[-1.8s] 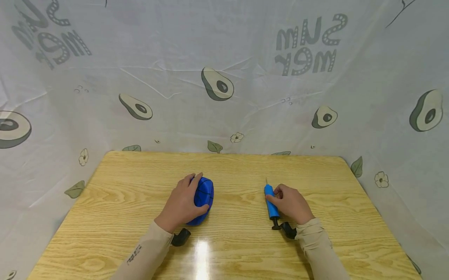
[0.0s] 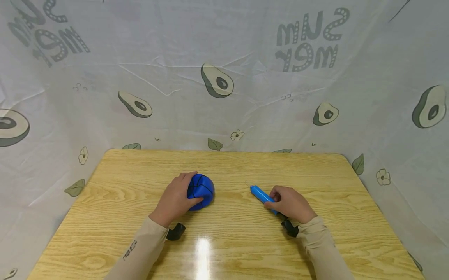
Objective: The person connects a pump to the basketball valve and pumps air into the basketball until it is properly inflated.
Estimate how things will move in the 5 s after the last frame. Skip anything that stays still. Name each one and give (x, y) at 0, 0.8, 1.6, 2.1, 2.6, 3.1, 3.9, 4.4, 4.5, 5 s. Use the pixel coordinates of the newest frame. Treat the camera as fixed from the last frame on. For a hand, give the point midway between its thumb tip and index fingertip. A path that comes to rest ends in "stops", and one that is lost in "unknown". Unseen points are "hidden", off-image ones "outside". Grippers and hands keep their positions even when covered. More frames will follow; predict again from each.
blue hand pump with black plunger: (265, 199) (266, 196) (262, 187) (259, 187) (256, 184) (253, 184) (238, 186) (235, 187) (234, 188) (235, 191)
left hand: (205, 186) (199, 178) (201, 177) (203, 180) (203, 180) (203, 179) (205, 185) (205, 186) (206, 187) (208, 190)
right hand: (271, 203) (274, 202) (271, 188) (269, 186) (268, 185) (263, 185) (249, 186) (246, 189) stops

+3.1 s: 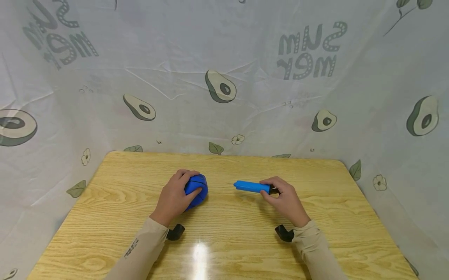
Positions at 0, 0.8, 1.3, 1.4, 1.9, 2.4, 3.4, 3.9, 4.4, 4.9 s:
deflated blue basketball: (196, 191) (196, 196) (197, 195) (197, 195) (198, 200) (198, 201) (196, 201) (196, 202) (195, 201) (199, 203)
blue hand pump with black plunger: (253, 187) (239, 188) (236, 189) (236, 190) (236, 193) (235, 194) (236, 191) (234, 191) stops
left hand: (205, 182) (206, 188) (207, 189) (208, 189) (210, 193) (210, 193) (210, 190) (210, 191) (209, 191) (214, 196)
right hand: (264, 188) (250, 189) (247, 191) (247, 192) (247, 194) (245, 195) (251, 189) (249, 190) (245, 191) (246, 193)

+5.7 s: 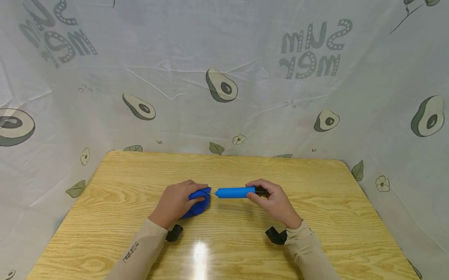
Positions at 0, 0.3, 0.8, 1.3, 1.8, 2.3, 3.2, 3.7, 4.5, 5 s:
right hand: (251, 191) (250, 192) (249, 194) (246, 195) (244, 195) (251, 192) (249, 192) (246, 198) (240, 198) (245, 199)

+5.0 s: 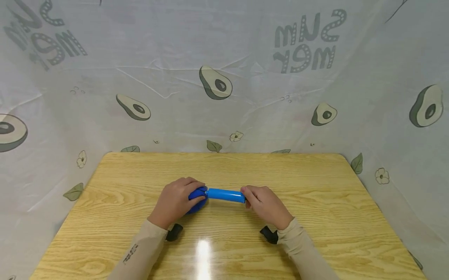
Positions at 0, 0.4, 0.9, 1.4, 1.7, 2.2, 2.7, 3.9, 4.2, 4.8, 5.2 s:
deflated blue basketball: (196, 200) (197, 200) (198, 200) (199, 201) (200, 201) (201, 199) (197, 193) (194, 185) (200, 164) (203, 166) (193, 174)
blue hand pump with black plunger: (227, 195) (228, 197) (230, 195) (231, 194) (232, 193) (234, 190) (232, 193) (231, 195) (235, 183) (229, 188) (221, 200)
left hand: (210, 193) (212, 193) (210, 194) (208, 195) (209, 195) (211, 195) (200, 187) (191, 177) (197, 165) (213, 184) (225, 194)
right hand: (243, 196) (245, 194) (246, 192) (247, 192) (248, 193) (251, 187) (247, 195) (242, 202) (244, 191) (237, 198) (228, 206)

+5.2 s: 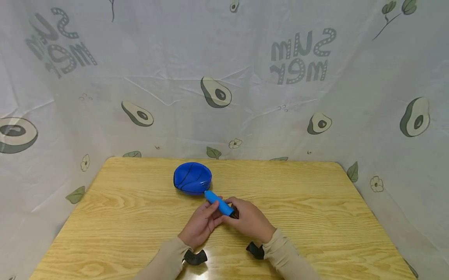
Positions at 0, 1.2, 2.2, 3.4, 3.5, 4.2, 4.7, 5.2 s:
deflated blue basketball: (192, 178) (194, 171) (197, 172) (187, 169) (187, 169) (187, 171) (181, 169) (177, 169)
blue hand pump with black plunger: (220, 204) (214, 201) (214, 202) (206, 198) (208, 198) (210, 199) (202, 196) (200, 196)
left hand: (223, 199) (218, 195) (220, 197) (211, 191) (212, 192) (213, 193) (206, 189) (203, 188)
right hand: (226, 210) (229, 231) (227, 224) (234, 227) (232, 223) (226, 221) (234, 230) (239, 235)

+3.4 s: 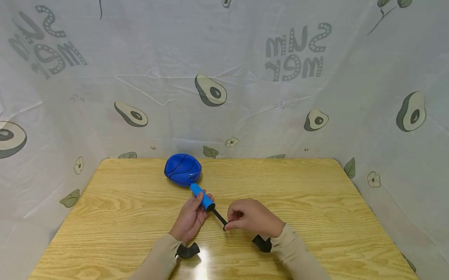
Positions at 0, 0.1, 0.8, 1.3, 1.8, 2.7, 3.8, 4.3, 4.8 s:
deflated blue basketball: (183, 170) (184, 170) (183, 171) (177, 169) (174, 170) (181, 173) (176, 170) (174, 169) (178, 172)
right hand: (231, 227) (230, 223) (223, 221) (232, 230) (236, 235) (226, 220) (227, 224) (237, 238) (234, 230)

